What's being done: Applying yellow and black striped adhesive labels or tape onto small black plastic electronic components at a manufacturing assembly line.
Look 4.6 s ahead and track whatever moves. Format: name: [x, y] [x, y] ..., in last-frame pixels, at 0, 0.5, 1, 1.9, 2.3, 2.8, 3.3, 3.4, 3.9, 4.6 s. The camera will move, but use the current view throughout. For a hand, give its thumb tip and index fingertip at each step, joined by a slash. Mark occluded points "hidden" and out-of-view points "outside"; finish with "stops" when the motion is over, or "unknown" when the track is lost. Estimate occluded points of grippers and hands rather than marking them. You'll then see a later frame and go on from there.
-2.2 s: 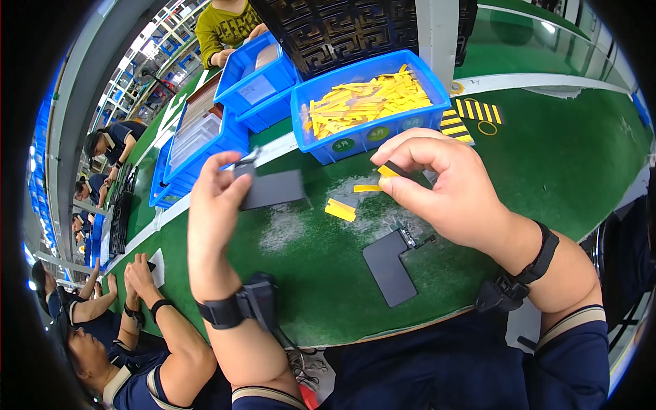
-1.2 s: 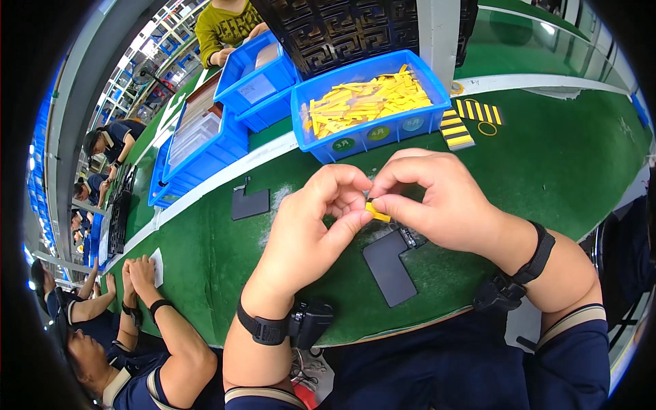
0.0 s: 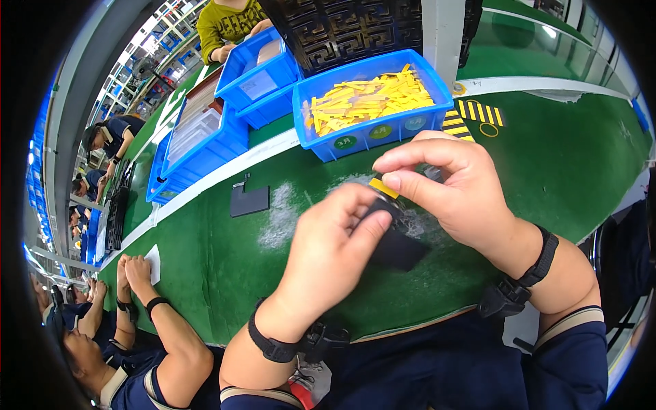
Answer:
black L-shaped component: [394, 242] [394, 236] [394, 231] [378, 215] [391, 218] [391, 209] [376, 205] [367, 207] [355, 218] [353, 216]
yellow-backed adhesive strip: [384, 188] [383, 194] [379, 189] [365, 174] [369, 183] [366, 177] [365, 182] [368, 187] [365, 228] [364, 226]
left hand: [385, 221]/[379, 205] [381, 210]/[377, 193] [382, 212]/[377, 191] [365, 196]/[360, 170] [374, 205]/[360, 163] [368, 199]/[363, 166] [369, 201]/[362, 176] [354, 190]/[347, 166] [327, 183]/[324, 159] [333, 184]/[334, 173]
right hand: [393, 179]/[386, 170] [393, 183]/[391, 172] [393, 189]/[396, 179] [392, 194]/[393, 190] [392, 196]/[392, 186] [393, 174]/[393, 169] [394, 196]/[402, 191] [397, 190]/[406, 184] [388, 227]/[395, 223] [386, 228]/[392, 222]

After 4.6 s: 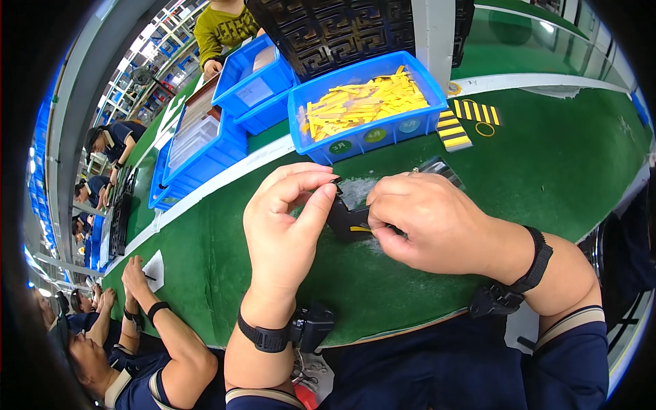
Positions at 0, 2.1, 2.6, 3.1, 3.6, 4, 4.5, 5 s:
black L-shaped component: [348, 219] [236, 216] stops
short yellow and black striped label sheet: [441, 172] [441, 172] [441, 172] [439, 182] [410, 190] [408, 204] [413, 209] [413, 215]
left hand: [329, 188]/[330, 177] [359, 216]/[361, 198] [325, 198]/[322, 184] [339, 199]/[336, 186] [351, 200]/[349, 189] [385, 212]/[382, 202] [393, 223]/[388, 205] [395, 228]/[390, 202]
right hand: [382, 231]/[388, 224] [369, 223]/[375, 214] [445, 149]/[439, 146] [441, 157]/[436, 155] [423, 170]/[413, 171] [408, 177]/[397, 182] [478, 115]/[477, 103] [486, 99]/[487, 92]

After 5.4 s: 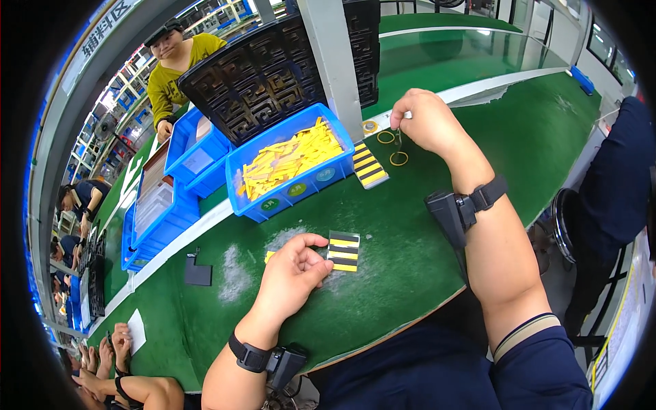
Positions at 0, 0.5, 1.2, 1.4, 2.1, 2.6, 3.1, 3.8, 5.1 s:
long yellow and black striped label sheet: [399, 133] [371, 165] stops
yellow rubber band: [399, 158] [396, 160] [392, 163] [391, 163] [384, 137] [385, 140] hidden hidden hidden
left hand: [332, 265]/[325, 242] [334, 266]/[328, 244] [335, 267]/[329, 245] [335, 271]/[331, 246] [335, 273]/[332, 249] [332, 269]/[328, 246] [317, 268]/[316, 248] unknown
right hand: [399, 122]/[395, 122] [372, 140]/[359, 138] [376, 153]/[375, 134] [400, 163]/[396, 150] [396, 129]/[395, 130] [394, 139]/[394, 138] [380, 123]/[379, 124] [388, 89]/[386, 87] [520, 38]/outside

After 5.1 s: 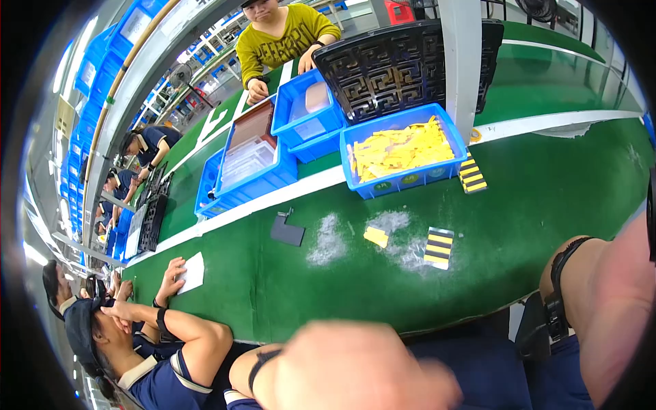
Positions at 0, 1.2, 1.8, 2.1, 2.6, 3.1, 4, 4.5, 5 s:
small blue plastic bin with white label: [306, 107] [306, 107] [305, 90] [265, 116] stops
left hand: [422, 394]/[438, 382] [315, 135]/[309, 116] [297, 130]/[296, 114] [255, 142]/[251, 127] [324, 118]/[320, 112] [342, 120]/[334, 117] [322, 129]/[323, 119] [319, 132]/[321, 117] [315, 133]/[320, 117]

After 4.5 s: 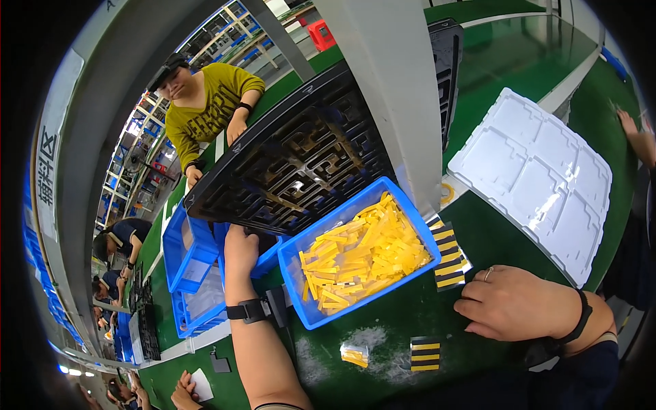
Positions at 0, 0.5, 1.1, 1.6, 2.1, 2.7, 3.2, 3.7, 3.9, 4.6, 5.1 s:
left hand: [251, 238]/[249, 218] [250, 238]/[249, 216] [247, 235]/[247, 216] [246, 237]/[245, 220] [244, 240]/[246, 225] [243, 237]/[244, 221] [248, 236]/[247, 219] [253, 237]/[253, 226] [251, 236]/[251, 219] [243, 252]/[244, 224] [249, 254]/[254, 231]

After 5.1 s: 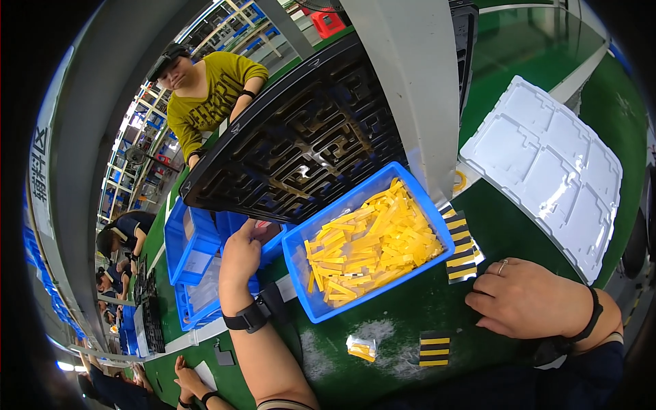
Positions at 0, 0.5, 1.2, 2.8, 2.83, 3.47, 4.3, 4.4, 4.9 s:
small blue plastic bin with white label: [192, 243] [192, 228] [241, 232] [239, 209] stops
white molded plastic tray: [546, 172] [546, 172] [546, 172] [567, 186] [575, 190] [368, 288] [153, 332] [155, 325] [168, 340]
left hand: [254, 243]/[259, 220] [186, 249]/[176, 231] [240, 230]/[232, 217] [331, 408]/[319, 396] [343, 404]/[336, 391] outside/[287, 386] [183, 363]/[181, 357] [178, 354]/[176, 349] [174, 356]/[176, 353]

